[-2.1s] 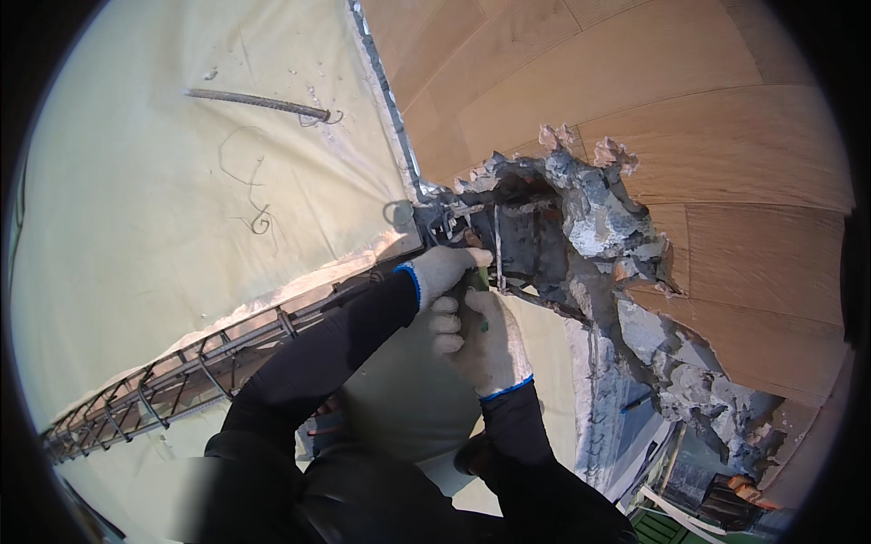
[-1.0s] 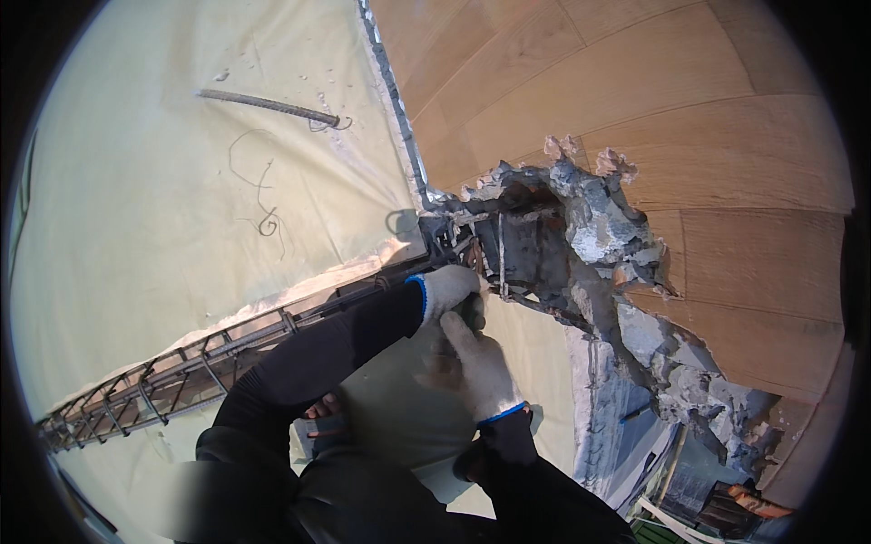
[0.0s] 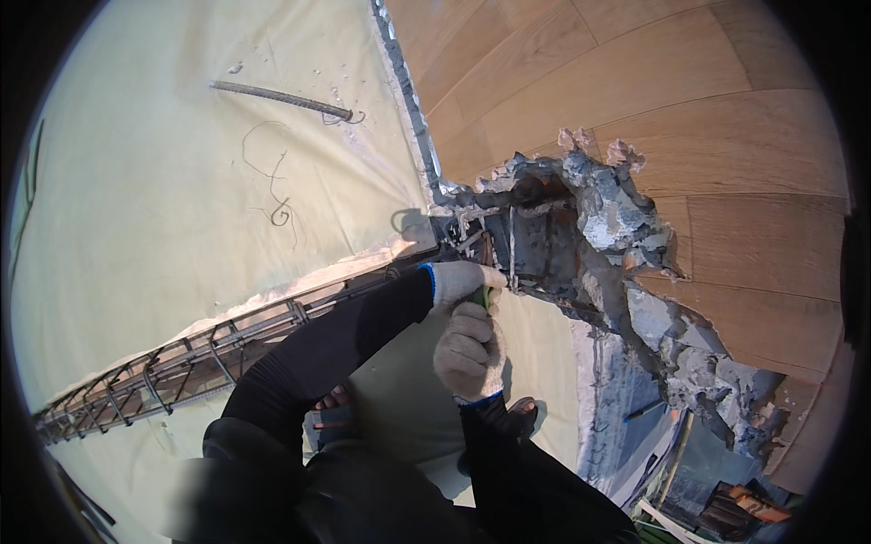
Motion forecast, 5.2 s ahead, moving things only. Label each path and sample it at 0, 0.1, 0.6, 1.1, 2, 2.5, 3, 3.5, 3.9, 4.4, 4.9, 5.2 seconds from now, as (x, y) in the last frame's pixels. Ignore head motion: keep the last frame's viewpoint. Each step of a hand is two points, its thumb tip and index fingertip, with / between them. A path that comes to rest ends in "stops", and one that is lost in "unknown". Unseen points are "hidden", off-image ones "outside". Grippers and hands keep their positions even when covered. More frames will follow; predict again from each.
green-handled pincers: (483, 286) (478, 294) (456, 311) (476, 355) (478, 284) (477, 285) (472, 288) (459, 296) (413, 336) (501, 371) (555, 370) (539, 354)
left hand: (502, 278)/(501, 291) (496, 284)/(491, 293) (462, 328)/(446, 326) (449, 274)/(435, 263) (438, 262)/(428, 256) (440, 263)/(430, 255) (440, 263)/(430, 256) (443, 243)/(427, 230) (398, 264)/(395, 258) (398, 210)/(394, 199) (384, 213)/(384, 192) (304, 206)/(248, 182)
right hand: (495, 323)/(492, 324) (477, 326)/(465, 320) (418, 366)/(423, 342) (456, 377)/(463, 366) (464, 289)/(466, 295) (457, 299)/(455, 308) (455, 300)/(454, 305) (441, 311)/(441, 313) (413, 372)/(394, 355) (504, 402)/(500, 372) (546, 390)/(554, 366) (528, 369)/(547, 356)

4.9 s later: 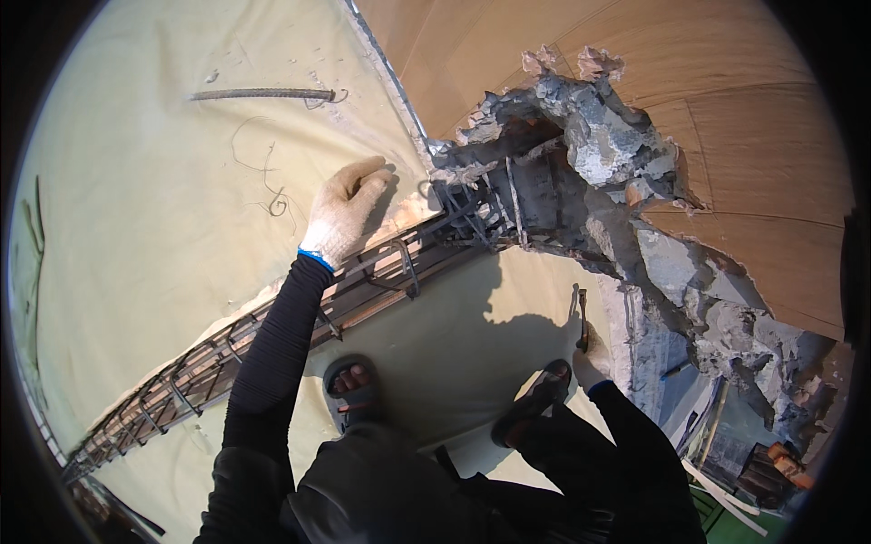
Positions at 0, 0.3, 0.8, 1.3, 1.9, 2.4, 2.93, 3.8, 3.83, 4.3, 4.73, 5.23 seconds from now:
green-handled pincers: (582, 329) (565, 313) (552, 312) stops
long thin tie wire: (233, 148) (233, 148) (233, 148) (233, 148) (233, 148) (230, 147) (375, 256) (403, 306) (425, 321) (479, 365) (521, 397) (523, 398)
curled tie wire: (278, 204) (278, 204) (270, 212) (288, 217) (312, 223) (291, 151) stops
left hand: (377, 185)/(376, 164) (298, 191)/(239, 180) (258, 194)/(247, 196) (281, 204)/(226, 180) (315, 198)/(285, 200) (236, 145)/(229, 150) (373, 262)/(386, 267) (381, 324)/(389, 325) (405, 335)/(410, 337) (507, 392)/(497, 385) (508, 398)/(497, 387) (480, 405)/(483, 399)
right hand: (578, 350)/(584, 324) (557, 329)/(575, 313) (545, 320)/(567, 306) (564, 363)/(576, 339) (495, 332)/(492, 311) (341, 248)/(352, 238) (378, 268)/(381, 260) (404, 272)/(396, 255) (436, 289)/(426, 275) (507, 388)/(495, 346) (508, 396)/(504, 391) (520, 375)/(508, 390)

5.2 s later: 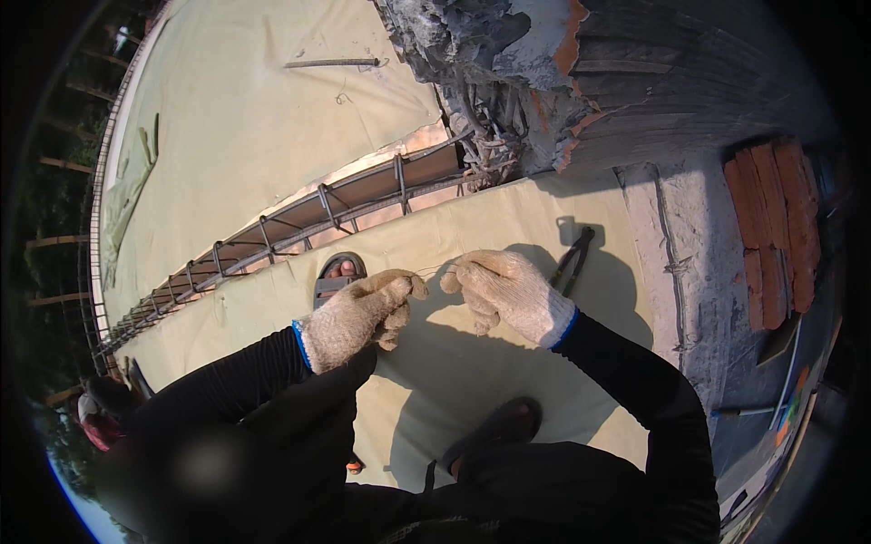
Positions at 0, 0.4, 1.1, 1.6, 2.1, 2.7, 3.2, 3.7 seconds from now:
long thin tie wire: (435, 275) (468, 275) (425, 333) (447, 346) (421, 329) (471, 297) (465, 235) (440, 179)
left hand: (405, 286)/(422, 295) (424, 294)/(440, 300) (423, 313)/(424, 307) (417, 329)/(416, 336) (407, 319)/(406, 319) (454, 292)/(464, 285) (448, 229)/(459, 229) (433, 148)/(438, 142)
right hand: (461, 271)/(451, 292) (500, 293)/(491, 279) (448, 336)/(452, 337) (463, 326)/(467, 312) (534, 274)/(542, 260) (472, 304)/(473, 315) (480, 255)/(474, 263) (443, 201)/(439, 205)

